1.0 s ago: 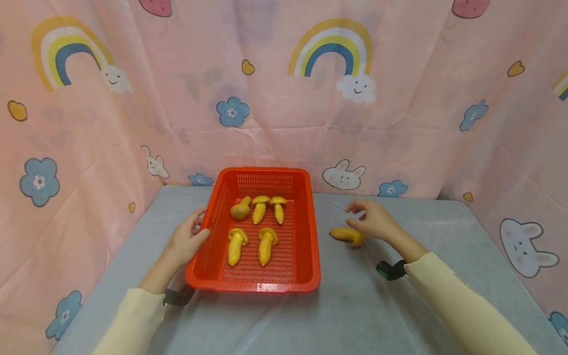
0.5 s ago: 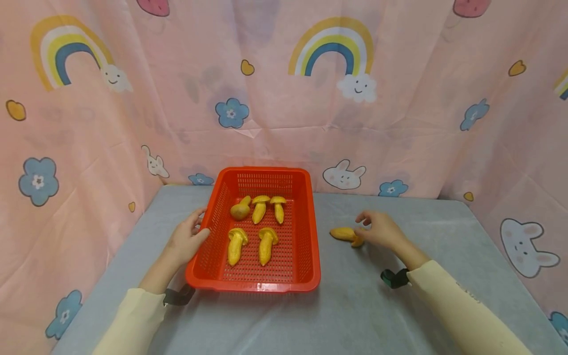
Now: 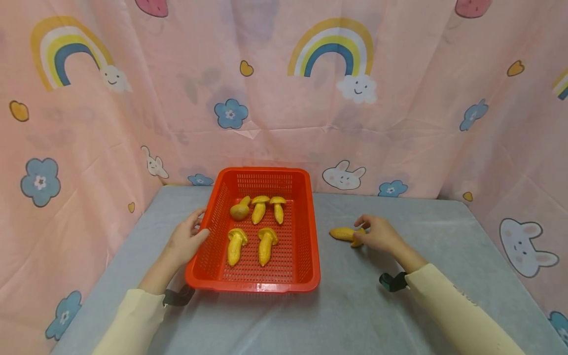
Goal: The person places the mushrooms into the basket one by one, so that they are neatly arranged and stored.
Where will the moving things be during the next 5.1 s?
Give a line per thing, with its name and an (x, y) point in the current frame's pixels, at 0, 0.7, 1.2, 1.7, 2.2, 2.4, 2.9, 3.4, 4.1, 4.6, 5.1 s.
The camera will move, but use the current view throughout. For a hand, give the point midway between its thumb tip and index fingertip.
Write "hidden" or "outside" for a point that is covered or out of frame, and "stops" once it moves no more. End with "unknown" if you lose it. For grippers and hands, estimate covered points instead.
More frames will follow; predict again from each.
yellow mushroom: (347, 235) (346, 234) (345, 219) (337, 200) (320, 199) (313, 202) (298, 207) (288, 218) (283, 232) (283, 237) (284, 244)
right hand: (361, 231) (361, 229) (361, 216) (353, 197) (337, 194) (328, 196) (313, 201) (301, 209) (293, 221) (290, 226) (290, 233)

